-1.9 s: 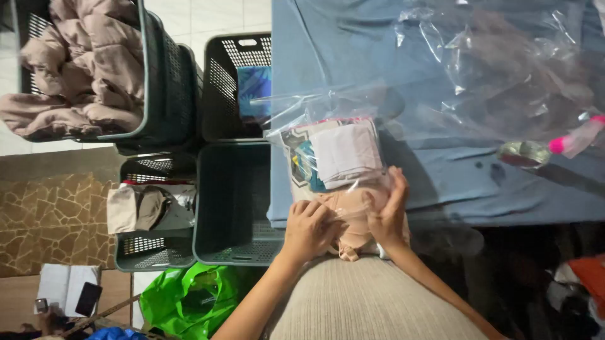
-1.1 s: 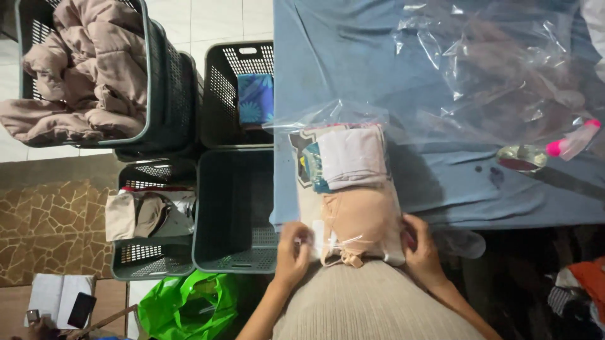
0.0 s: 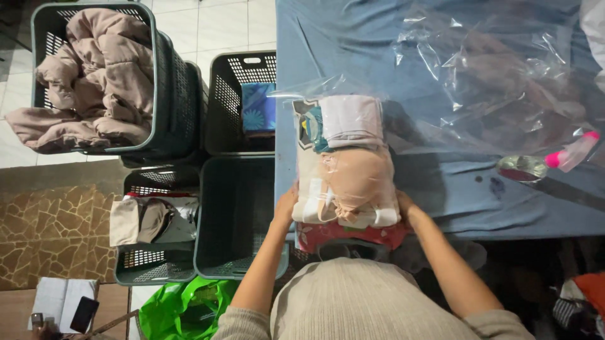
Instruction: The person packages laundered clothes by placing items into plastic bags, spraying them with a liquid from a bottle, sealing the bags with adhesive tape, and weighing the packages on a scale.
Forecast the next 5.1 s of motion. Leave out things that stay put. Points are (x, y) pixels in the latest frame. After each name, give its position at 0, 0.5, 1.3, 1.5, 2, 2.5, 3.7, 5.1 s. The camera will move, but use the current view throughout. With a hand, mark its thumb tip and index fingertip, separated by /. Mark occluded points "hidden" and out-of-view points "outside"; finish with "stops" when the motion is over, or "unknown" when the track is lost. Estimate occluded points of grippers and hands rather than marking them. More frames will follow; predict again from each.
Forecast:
clear plastic bag of folded clothes: (344, 168) (347, 194) (362, 130) (358, 128) (360, 151) (357, 145) (343, 129) (344, 144)
left hand: (310, 197)/(301, 178) (298, 234)/(305, 229) (271, 121)/(271, 134) (250, 88)/(268, 105) (255, 143)/(244, 149) (366, 101)/(365, 91) (311, 65)/outside (394, 127)/(366, 70)
right hand: (384, 186)/(373, 193) (395, 236)/(384, 239) (466, 127)/(457, 142) (493, 72)/(486, 97) (480, 112)/(481, 133) (465, 103)/(485, 85) (356, 81)/(355, 75) (363, 102)/(360, 98)

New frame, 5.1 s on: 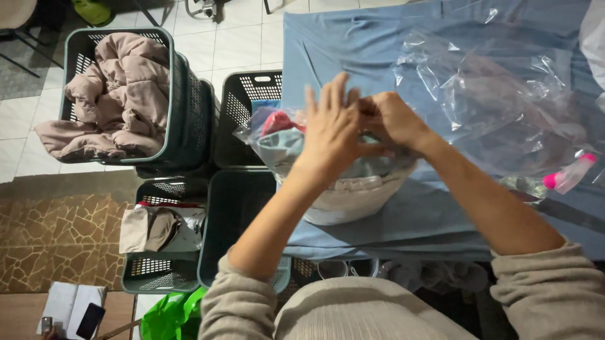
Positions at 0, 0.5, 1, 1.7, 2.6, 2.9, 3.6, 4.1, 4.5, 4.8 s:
clear plastic bag of folded clothes: (336, 161) (345, 174) (348, 201) (324, 221) (321, 211) (330, 199) (335, 171) (335, 182) (314, 259) outside
left hand: (382, 145)/(354, 93) (380, 147)/(361, 138) (379, 181)/(372, 170) (367, 238)/(365, 219) (348, 218)/(339, 191) (355, 210)/(355, 190) (358, 152)/(344, 155) (364, 169)/(348, 174) (329, 256)/(327, 263) outside
right hand: (353, 121)/(351, 118) (416, 144)/(421, 127) (386, 218)/(424, 206) (371, 233)/(363, 198) (367, 218)/(368, 199) (370, 201)/(365, 166) (472, 226)/(467, 229) (374, 230)/(370, 187) (374, 255)/(347, 228) (331, 330)/(296, 322)

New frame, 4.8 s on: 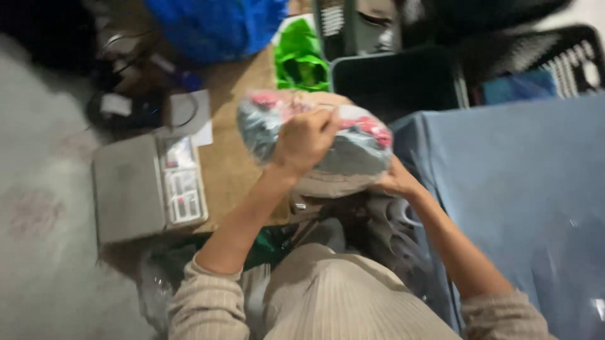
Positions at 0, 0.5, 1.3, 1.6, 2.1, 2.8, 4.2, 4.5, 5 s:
clear plastic bag of folded clothes: (317, 144) (223, 165) (207, 143) (204, 140) (197, 133) (204, 133) (204, 163) (206, 163) (216, 165)
left hand: (337, 115)/(329, 124) (215, 140)/(219, 149) (213, 125)/(214, 133) (206, 120)/(213, 129) (201, 115)/(207, 127) (205, 116)/(210, 123) (203, 164)/(195, 146) (207, 182)/(193, 168) (203, 182)/(199, 182)
right hand: (365, 181)/(360, 149) (265, 154)/(250, 134) (214, 82)/(216, 87) (196, 76)/(203, 77) (200, 71)/(201, 71) (196, 75)/(198, 81) (223, 162)/(212, 153) (223, 177)/(201, 160) (227, 165)/(230, 164)

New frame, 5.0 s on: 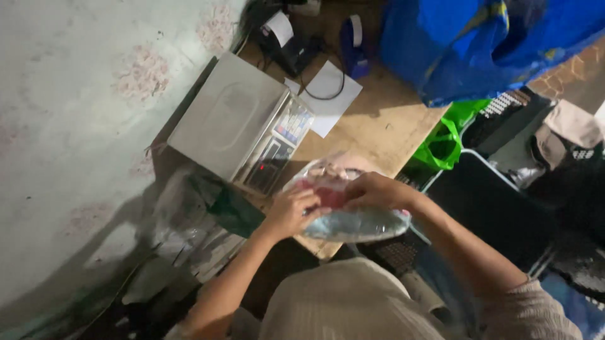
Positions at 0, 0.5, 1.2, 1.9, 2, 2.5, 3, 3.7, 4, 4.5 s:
clear plastic bag of folded clothes: (345, 201) (350, 183) (349, 177) (346, 181) (347, 183) (348, 187) (343, 192) (358, 198) (359, 196) (355, 192)
left hand: (327, 212)/(320, 203) (329, 200)/(325, 191) (330, 185)/(322, 185) (329, 178)/(323, 175) (326, 181)/(323, 176) (328, 188)/(323, 187) (252, 188)/(247, 172) (322, 215)/(311, 174) (328, 206)/(310, 191) (320, 202)/(315, 196)
right hand: (352, 208)/(350, 203) (364, 59)/(365, 63) (373, 64)/(370, 67) (348, 172)/(345, 174) (339, 194)/(302, 170) (351, 175)/(339, 153) (313, 209)/(307, 184) (321, 228)/(314, 211) (318, 195)/(331, 171) (329, 216)/(324, 198)

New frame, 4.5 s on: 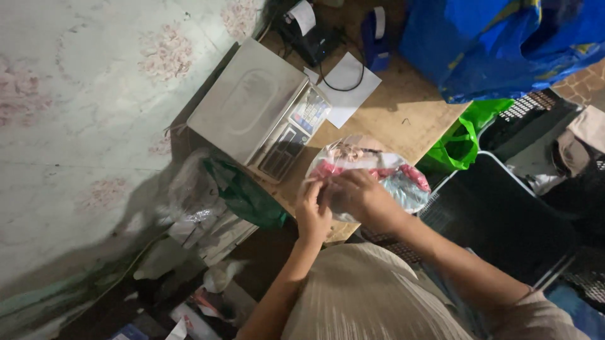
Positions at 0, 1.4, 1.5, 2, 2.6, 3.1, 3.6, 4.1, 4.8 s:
clear plastic bag of folded clothes: (366, 179) (365, 158) (364, 158) (366, 154) (368, 163) (371, 181) (367, 221) (381, 203) (344, 219)
left hand: (330, 188)/(326, 181) (314, 152)/(314, 153) (312, 152)/(307, 149) (315, 145)/(310, 144) (312, 147)/(319, 153) (322, 182)/(321, 178) (303, 188)/(315, 200) (325, 164)/(325, 159) (363, 170)/(363, 161)
right hand: (339, 201)/(336, 182) (387, 61)/(389, 58) (381, 68)/(386, 59) (377, 90)/(374, 88) (335, 162)/(321, 138) (324, 153)/(326, 148) (378, 205)/(371, 213) (412, 226)/(434, 204) (399, 189)/(404, 176)

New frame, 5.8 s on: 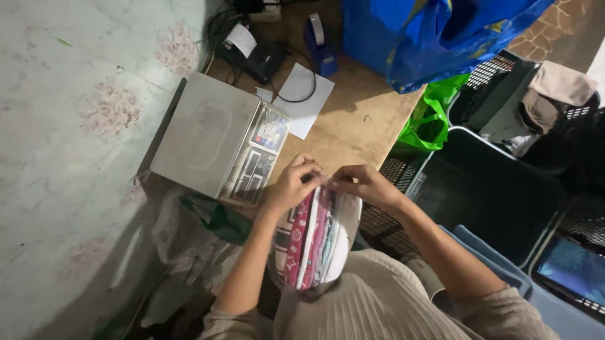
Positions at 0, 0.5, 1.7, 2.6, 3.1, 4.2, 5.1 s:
clear plastic bag of folded clothes: (317, 236) (321, 230) (321, 192) (333, 221) (333, 227) (333, 228) (322, 223)
left hand: (325, 178)/(321, 174) (339, 183)/(330, 163) (326, 163)/(322, 158) (332, 163)/(327, 165) (333, 168)/(328, 165) (273, 261)/(278, 252) (322, 173)/(321, 165)
right hand: (334, 188)/(331, 184) (344, 192)/(344, 181) (340, 62)/(337, 62) (346, 157)/(349, 160) (335, 184)/(342, 159) (329, 168)/(318, 156) (379, 236)/(373, 241)

